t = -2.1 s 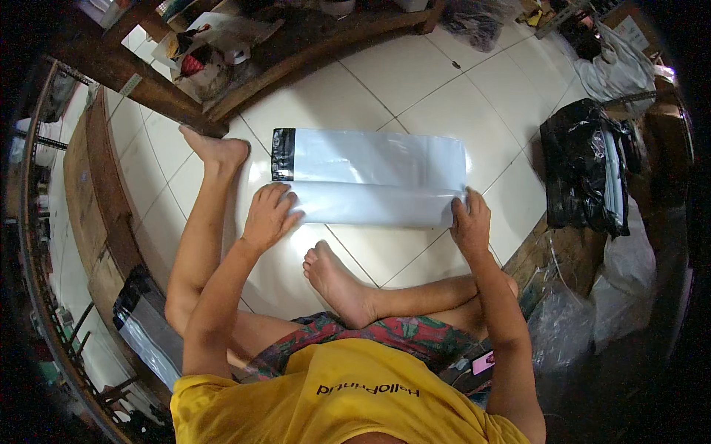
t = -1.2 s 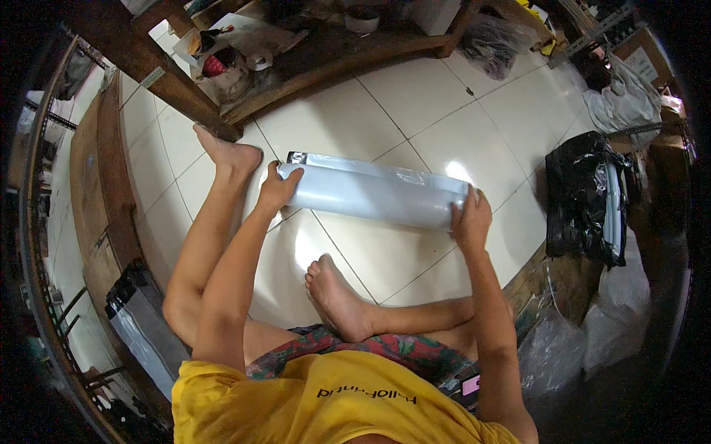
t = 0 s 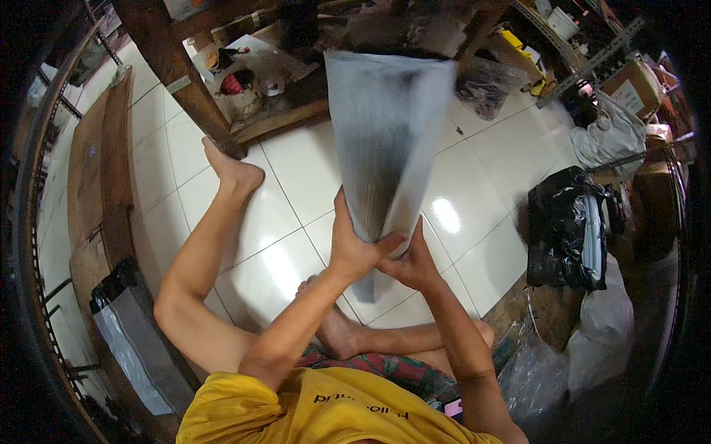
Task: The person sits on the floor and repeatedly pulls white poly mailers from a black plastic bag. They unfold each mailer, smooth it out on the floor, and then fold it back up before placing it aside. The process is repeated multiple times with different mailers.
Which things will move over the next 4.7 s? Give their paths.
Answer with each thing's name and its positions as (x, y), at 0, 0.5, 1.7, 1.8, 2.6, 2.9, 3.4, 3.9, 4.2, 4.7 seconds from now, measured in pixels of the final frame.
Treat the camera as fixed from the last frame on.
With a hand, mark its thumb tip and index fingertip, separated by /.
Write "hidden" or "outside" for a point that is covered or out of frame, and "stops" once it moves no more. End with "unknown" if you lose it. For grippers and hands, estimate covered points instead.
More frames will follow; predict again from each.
stack of white poly mailers: (386, 166) (413, 213) (440, 225) (434, 224) (433, 235) (440, 227) (447, 230) (443, 228) (437, 237) (453, 232)
left hand: (404, 236)/(353, 183) (376, 263)/(360, 212) (386, 270)/(357, 226) (386, 269)/(355, 226) (390, 267)/(370, 218) (394, 270)/(366, 217) (396, 271)/(368, 222) (386, 268)/(375, 221) (393, 271)/(373, 224) (396, 272)/(376, 221)
right hand: (368, 262)/(397, 207) (365, 275)/(372, 232) (529, 200)/(520, 86) (478, 177)/(483, 72) (420, 127)/(438, 49) (429, 145)/(441, 74) (404, 168)/(419, 67) (459, 144)/(475, 51) (383, 153)/(407, 69) (463, 164)/(476, 68)

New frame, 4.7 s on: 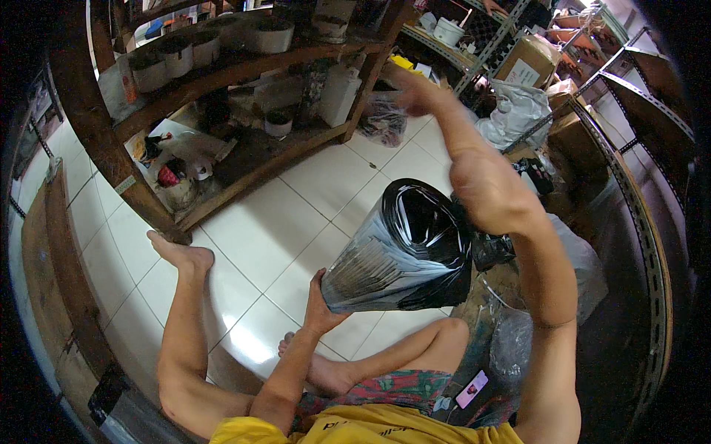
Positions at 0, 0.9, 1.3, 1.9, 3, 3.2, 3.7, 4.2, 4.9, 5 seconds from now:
stack of white poly mailers: (390, 255) (385, 254) (382, 255) (378, 242) (386, 253) (386, 252) (400, 251) (400, 251) (393, 255) (392, 256)
right hand: (376, 210)/(370, 133) (390, 217)/(387, 125) (347, 185)/(349, 104) (446, 179)/(429, 135) (411, 216)/(395, 201) (413, 215)/(400, 201) (415, 205)/(399, 187) (417, 206)/(408, 191) (430, 234)/(407, 202) (423, 230)/(400, 199)

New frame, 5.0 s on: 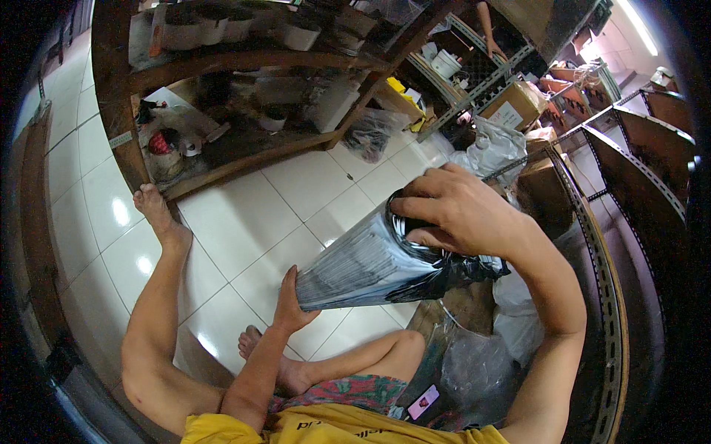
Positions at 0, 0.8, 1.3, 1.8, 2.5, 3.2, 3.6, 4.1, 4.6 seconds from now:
right hand: (415, 237)/(400, 207) (413, 231)/(393, 218) (428, 230)/(381, 210) (409, 238)/(392, 225) (422, 233)/(395, 205) (408, 216)/(406, 195) (420, 227)/(397, 197) (408, 221)/(391, 197) (413, 213)/(406, 192)

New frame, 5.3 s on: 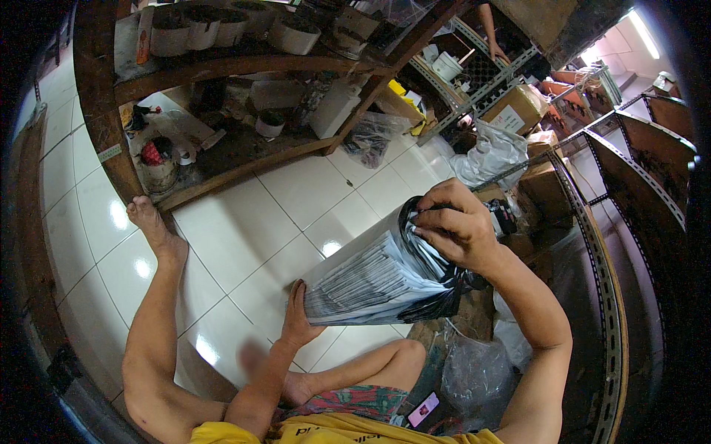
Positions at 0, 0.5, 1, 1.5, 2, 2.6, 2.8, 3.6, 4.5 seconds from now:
right hand: (416, 233)/(419, 220) (434, 258)/(414, 233) (423, 257)/(406, 245) (411, 242)/(397, 232) (423, 253)/(394, 241) (430, 232)/(420, 206) (423, 239)/(411, 208) (423, 236)/(407, 213) (429, 238)/(404, 223)

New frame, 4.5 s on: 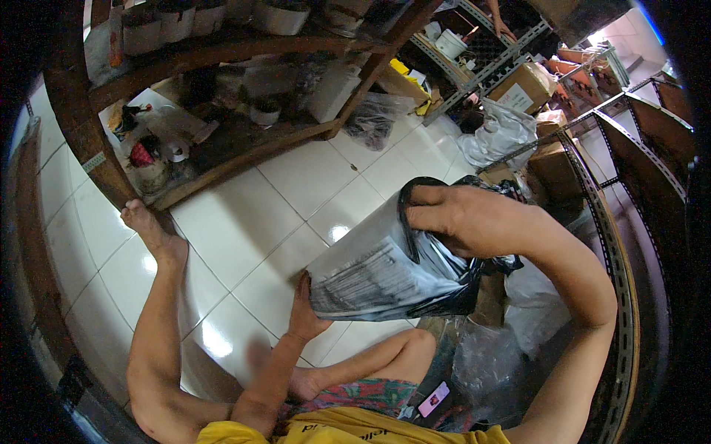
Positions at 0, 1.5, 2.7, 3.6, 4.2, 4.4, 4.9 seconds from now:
right hand: (439, 234)/(410, 218) (431, 226)/(421, 206) (433, 228)/(429, 216) (452, 215)/(443, 202) (425, 217)/(408, 191) (443, 215)/(428, 184) (436, 225)/(398, 205)

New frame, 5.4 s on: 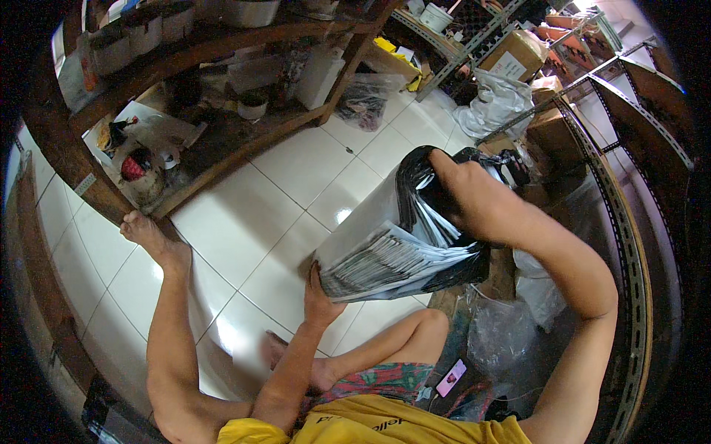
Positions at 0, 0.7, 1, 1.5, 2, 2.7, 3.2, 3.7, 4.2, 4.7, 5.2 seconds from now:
stack of white poly mailers: (394, 238) (395, 236) (395, 235) (397, 231) (393, 237) (397, 230) (403, 231) (398, 234) (398, 227) (396, 230) (397, 223)
right hand: (443, 200)/(438, 169) (428, 199)/(399, 172) (459, 195)/(446, 164) (442, 180)/(442, 150) (409, 119)/(404, 103) (466, 117)/(458, 91) (441, 125)/(429, 90) (376, 156)/(362, 112) (468, 154)/(457, 89) (452, 155)/(440, 92) (387, 153)/(382, 90)

